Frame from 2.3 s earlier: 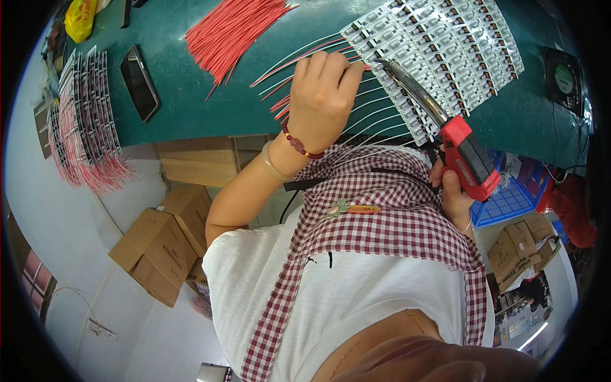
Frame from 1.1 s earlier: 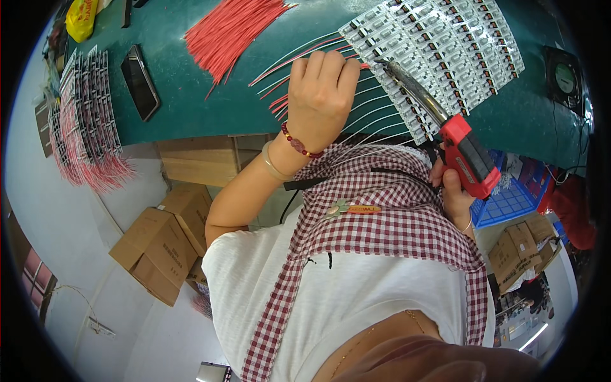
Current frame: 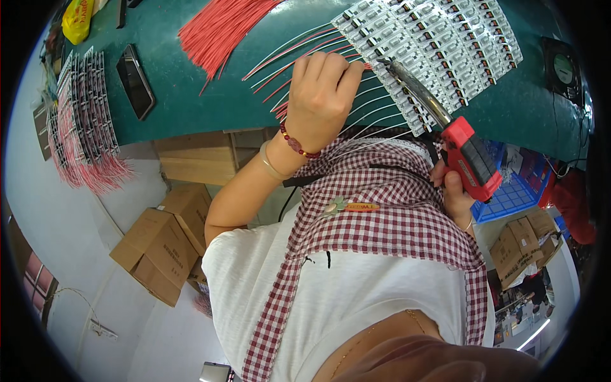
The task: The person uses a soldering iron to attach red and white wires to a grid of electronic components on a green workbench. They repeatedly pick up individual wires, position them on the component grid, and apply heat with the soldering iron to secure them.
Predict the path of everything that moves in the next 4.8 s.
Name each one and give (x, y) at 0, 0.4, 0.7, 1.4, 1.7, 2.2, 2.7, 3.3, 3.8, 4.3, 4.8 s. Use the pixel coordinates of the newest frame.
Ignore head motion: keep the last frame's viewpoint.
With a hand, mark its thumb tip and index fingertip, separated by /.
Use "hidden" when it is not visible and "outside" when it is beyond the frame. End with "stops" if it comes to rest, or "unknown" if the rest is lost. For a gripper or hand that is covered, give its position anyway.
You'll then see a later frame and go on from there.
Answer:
red and black soldering gun: (461, 142) (455, 147) (461, 149) (460, 154) (456, 153) (463, 157) (455, 161) (465, 167) (457, 165) (458, 165) (467, 169)
small bunch of red wires: (287, 105) (290, 110) (290, 110) (296, 110) (296, 110) (296, 107) (302, 108) (303, 108) (306, 108) (328, 102) (350, 96)
left hand: (350, 76)/(361, 64) (352, 85)/(366, 72) (352, 83)/(365, 72) (359, 91)/(374, 80) (359, 90)/(374, 80) (359, 88)/(373, 78) (362, 95)/(377, 86) (367, 98)/(381, 92) (367, 100)/(382, 92) unknown
right hand: (445, 175)/(442, 144) (438, 179)/(440, 151) (444, 180)/(443, 147) (445, 185)/(440, 165) (442, 184)/(437, 165) (447, 188)/(442, 166) (438, 188)/(435, 176) (450, 193)/(441, 183) (438, 189)/(436, 179) (439, 189)/(435, 179) (449, 193)/(441, 187)

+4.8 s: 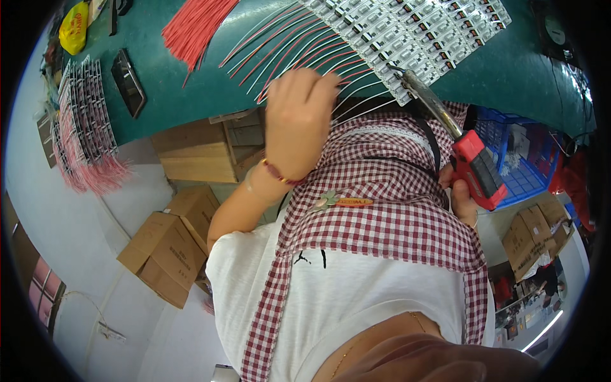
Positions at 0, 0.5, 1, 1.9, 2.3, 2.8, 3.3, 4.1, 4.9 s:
red and black soldering gun: (471, 155) (468, 155) (457, 154) (489, 144) (495, 144) (494, 142) (469, 153) (459, 154) (464, 159)
small bunch of red wires: (339, 81) (366, 79) (370, 80) (329, 79) (329, 79) (329, 79) hidden hidden hidden
few red wires: hidden hidden hidden hidden outside (189, 7) (296, 111) (299, 119) (305, 115)
left hand: (329, 90)/(334, 81) (352, 80)/(352, 76) (360, 78)/(360, 77) outside outside outside (363, 89)/(370, 84) (365, 85)/(371, 81) (369, 92)/(378, 85)
right hand: (452, 182)/(444, 176) (447, 181)/(443, 175) (439, 181)/(440, 167) (476, 177)/(469, 137) (481, 175)/(475, 135) (478, 172)/(472, 134) (459, 183)/(445, 173) (443, 183)/(441, 167) (445, 183)/(444, 173)

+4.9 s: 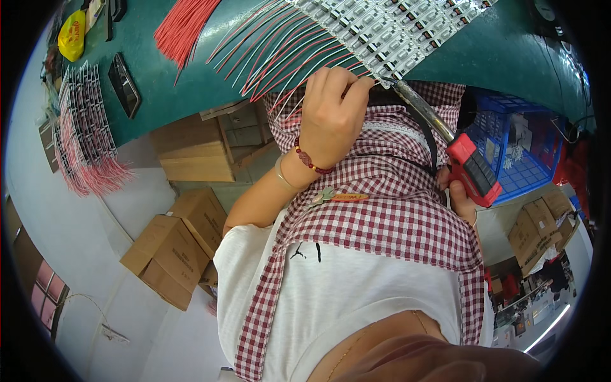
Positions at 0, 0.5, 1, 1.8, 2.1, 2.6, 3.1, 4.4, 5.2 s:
red and black soldering gun: (464, 156) (465, 159) (469, 158) (463, 163) (467, 160) (537, 111) (543, 117) (554, 106) (541, 96)
white circuit board panel with wire leads: (389, 15) (389, 15) (389, 15) (389, 15) (389, 15) (391, 2) (372, 10) (382, 17) (382, 17)
few red wires: (297, 116) (298, 120) (365, 84) (302, 102) (302, 102) (302, 102) (302, 102) (302, 102) hidden
left hand: (360, 89)/(369, 82) (362, 88)/(370, 81) (364, 89)/(361, 87) (370, 89)/(367, 86) (370, 87)/(367, 84) (375, 91)/(383, 63) (348, 102)/(346, 75) outside outside
right hand: (445, 182)/(444, 171) (441, 180)/(442, 173) (449, 184)/(445, 176) (443, 181)/(440, 173) (449, 189)/(444, 166) (536, 144)/(509, 107) (542, 146)/(517, 109) (550, 142)/(526, 101) (540, 126)/(516, 95)

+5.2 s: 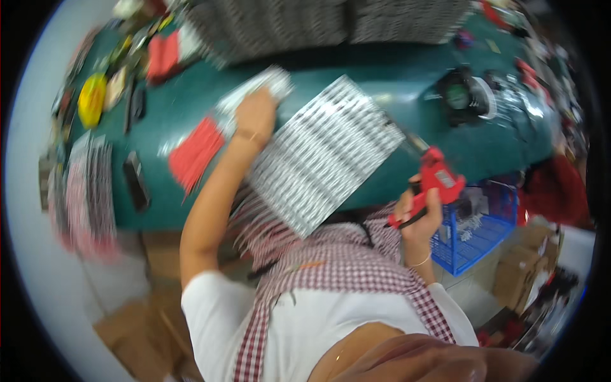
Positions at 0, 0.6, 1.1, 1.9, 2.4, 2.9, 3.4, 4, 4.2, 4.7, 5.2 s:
red and black soldering gun: (434, 167) (435, 166) (427, 163) (423, 159) (423, 158) (364, 141) (388, 138) (399, 138) (390, 134) (350, 151) (345, 156)
small bunch of white wires: (261, 94) (241, 69) (252, 109) (244, 108) (266, 117) (359, 204) (271, 144) (252, 124) (322, 162) (336, 191) (336, 193)
left hand: (274, 99)/(268, 99) (242, 81)/(241, 84) (251, 101)/(252, 93) (244, 105)/(245, 92) (266, 116)/(274, 113) (361, 203)/(360, 202) (271, 131)/(280, 134) (246, 116)/(253, 116) (312, 164)/(321, 160) (332, 198)/(337, 193) (332, 198)/(335, 193)
right hand: (438, 187)/(416, 178) (435, 186)/(417, 177) (426, 183)/(410, 174) (425, 180)/(405, 172) (422, 180)/(404, 169) (361, 183)/(359, 161) (382, 179)/(376, 172) (391, 174)/(382, 174) (365, 185)/(370, 176) (341, 196)/(352, 164) (340, 199)/(350, 167)

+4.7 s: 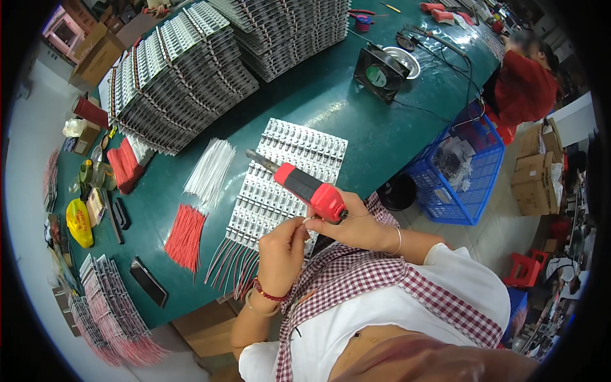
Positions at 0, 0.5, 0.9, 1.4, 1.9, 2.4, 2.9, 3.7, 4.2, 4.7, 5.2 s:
red and black soldering gun: (298, 183) (296, 190) (293, 195) (289, 199) (293, 192) (291, 194) (292, 193) (295, 194) (300, 186) (309, 178) (310, 188)
right hand: (308, 224)/(306, 192) (309, 227)/(305, 196) (308, 230)/(302, 200) (308, 231)/(300, 203) (309, 229)/(303, 201) (308, 229)/(301, 200) (310, 228)/(304, 202) (311, 227)/(305, 199) (311, 225)/(311, 216) (313, 225)/(311, 210) (316, 226)/(314, 217)

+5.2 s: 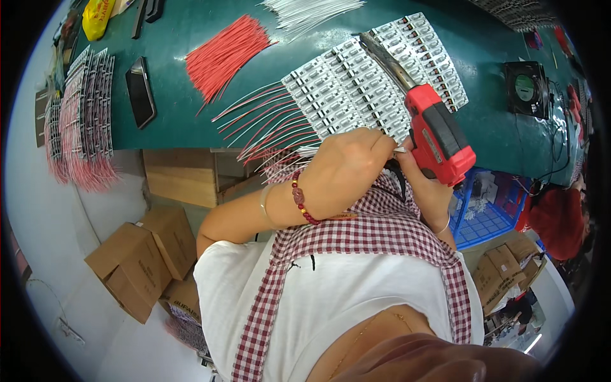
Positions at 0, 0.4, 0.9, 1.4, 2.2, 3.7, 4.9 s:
red and black soldering gun: (428, 115) (435, 106) (435, 108) (409, 106) (422, 119) (412, 135) (413, 136)
small bunch of white wires: (397, 149) (396, 152) (250, 87) (257, 77) (254, 74) (267, 90) (266, 91)
left hand: (384, 156)/(386, 150) (382, 155)/(386, 150) (304, 78)/(315, 66) (308, 74)/(322, 60) (310, 74)/(321, 60) (321, 88)/(333, 74) (319, 89)/(330, 74)
right hand: (399, 154)/(404, 143) (403, 155)/(411, 119) (421, 142)/(419, 132) (397, 139)/(400, 131) (406, 149)/(408, 133) (394, 169)/(399, 155) (397, 164)/(398, 161)

